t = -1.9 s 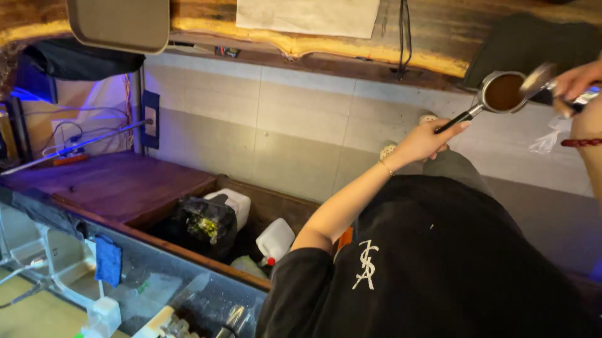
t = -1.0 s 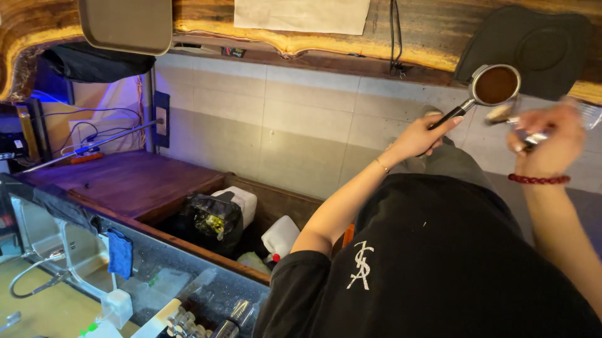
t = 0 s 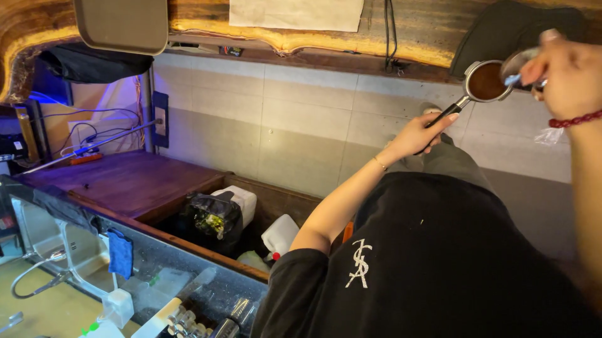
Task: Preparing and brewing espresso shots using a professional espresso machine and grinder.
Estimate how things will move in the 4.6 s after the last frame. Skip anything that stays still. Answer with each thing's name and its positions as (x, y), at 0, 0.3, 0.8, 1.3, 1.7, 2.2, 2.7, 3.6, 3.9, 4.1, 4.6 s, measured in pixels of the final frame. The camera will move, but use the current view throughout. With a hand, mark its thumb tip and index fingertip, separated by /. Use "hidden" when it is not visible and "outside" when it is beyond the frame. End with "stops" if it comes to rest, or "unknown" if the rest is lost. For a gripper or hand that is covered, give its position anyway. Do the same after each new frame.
black-handled portafilter with fresh grounds: (469, 95) (473, 96) (473, 95) (474, 92) (475, 94) (474, 98) (482, 94) (505, 113) (495, 95) (487, 95) (477, 101)
steel coffee tamper: (527, 72) (495, 80) (504, 79) (503, 76) (505, 77) (503, 80) (516, 76) (522, 79) (525, 80) (571, 81) (524, 42)
left hand: (454, 117)/(449, 131) (458, 117)/(455, 129) (460, 116)/(451, 132) (461, 113)/(447, 133) (461, 115)/(450, 134) (459, 118)/(449, 138) (466, 116)/(460, 132) (484, 134)/(475, 132) (476, 118)/(472, 125) (470, 119)/(465, 132) (463, 122)/(456, 136)
right hand: (555, 35)/(534, 79) (494, 47)/(499, 88) (496, 97)/(502, 63) (508, 90)/(517, 59) (501, 85)/(533, 64) (494, 86)/(529, 62) (522, 91)/(534, 69) unknown

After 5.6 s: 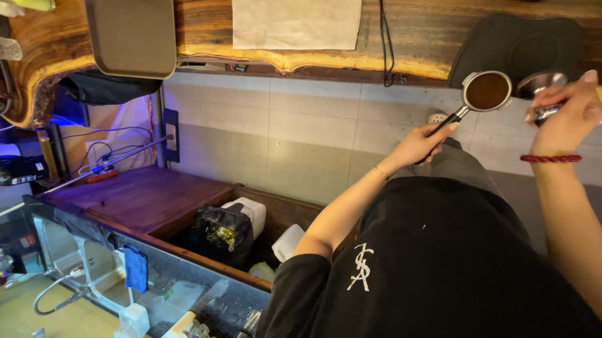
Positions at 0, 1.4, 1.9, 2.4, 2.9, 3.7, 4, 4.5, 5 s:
black-handled portafilter with fresh grounds: (467, 107) (460, 104) (461, 96) (462, 95) (467, 97) (452, 89) (482, 107) outside outside
steel coffee tamper: (546, 98) (483, 88) (481, 80) (478, 79) (480, 82) (462, 28) (460, 10) stops
left hand: (452, 127)/(446, 143) (449, 124)/(439, 141) (450, 136)/(445, 134) (449, 136)/(444, 134) (451, 134)/(449, 128) (443, 126)/(432, 129) (462, 147)/(448, 147) outside outside
right hand: (583, 85)/(548, 112) (481, 94)/(506, 75) (474, 85)/(500, 61) (475, 67)/(510, 66) (471, 61)/(491, 87) outside/(466, 10) (556, 80)/(583, 56) outside outside

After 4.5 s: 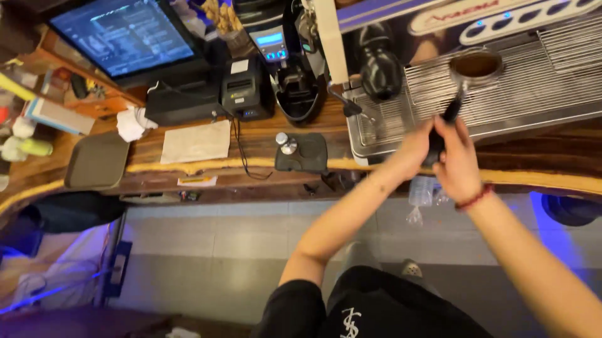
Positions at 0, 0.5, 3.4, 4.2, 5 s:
black-handled portafilter with fresh grounds: (461, 92) (464, 99) (505, 125) (490, 135) (488, 139)
left hand: (431, 120)/(442, 128) (447, 93)/(464, 100) (522, 113)/(512, 128) (506, 116)/(497, 129) (414, 122)/(420, 106)
right hand: (440, 127)/(441, 127) (468, 92)/(468, 92) outside outside outside

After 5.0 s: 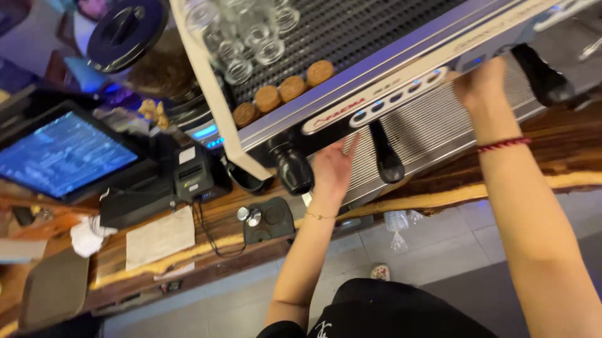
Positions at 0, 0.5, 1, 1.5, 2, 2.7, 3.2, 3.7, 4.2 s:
small steel pitcher: hidden hidden hidden outside hidden outside outside (576, 181) (463, 175)
left hand: (328, 140)/(330, 126) (367, 127)/(381, 112) (382, 234)/(389, 221) outside outside outside outside (537, 194)/(538, 193) (448, 166)/(446, 165)
right hand: (485, 36)/(469, 29) (591, 144)/(567, 131) outside outside unknown

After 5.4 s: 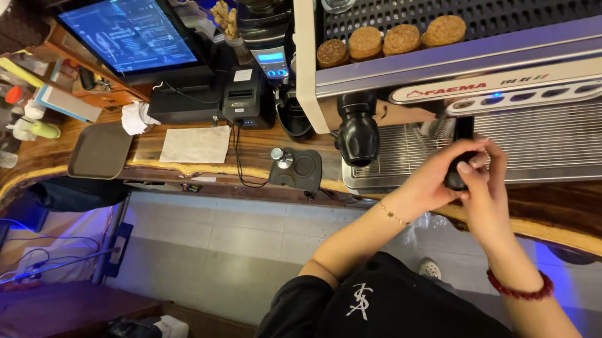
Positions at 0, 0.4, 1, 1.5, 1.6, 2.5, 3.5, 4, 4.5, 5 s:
black-handled portafilter with fresh grounds: (461, 150) (458, 146) (454, 140) (454, 138) (454, 138) (457, 137) (461, 138) (465, 140) (447, 148) (427, 148)
left hand: (473, 146)/(480, 148) (477, 144)/(473, 147) (479, 140)/(482, 147) (481, 138)/(473, 157) (480, 138)/(472, 156) (476, 137)/(475, 147) (478, 135)/(476, 145) (476, 137)/(478, 147) (453, 140)/(454, 151) (424, 139)/(430, 149)
right hand: (464, 171)/(484, 138) (458, 168)/(468, 128) (465, 168)/(473, 129) (466, 165)/(475, 133) (466, 165)/(475, 133) (465, 163)/(474, 135) (466, 163)/(474, 133) (557, 161)/(535, 157) outside (553, 102)/(548, 111)

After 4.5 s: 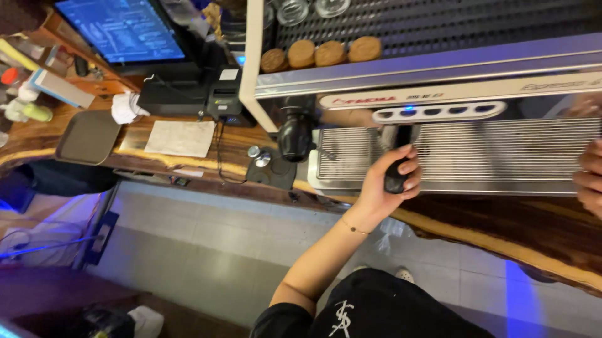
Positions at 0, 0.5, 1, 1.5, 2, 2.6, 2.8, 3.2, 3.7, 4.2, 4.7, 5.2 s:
black-handled portafilter with fresh grounds: (400, 155) (376, 152) (352, 126) stops
black-handled portafilter with spent grounds: hidden (480, 137) (570, 205) outside outside outside outside outside outside outside outside outside
left hand: (403, 147)/(405, 158) (378, 146)/(383, 155) (487, 213)/(508, 221) (587, 245)/(596, 246) (600, 244)/outside outside outside outside outside outside outside outside
right hand: (596, 146)/(590, 156) (496, 114)/(492, 122) (541, 233)/(532, 243) outside outside outside outside outside outside outside outside outside

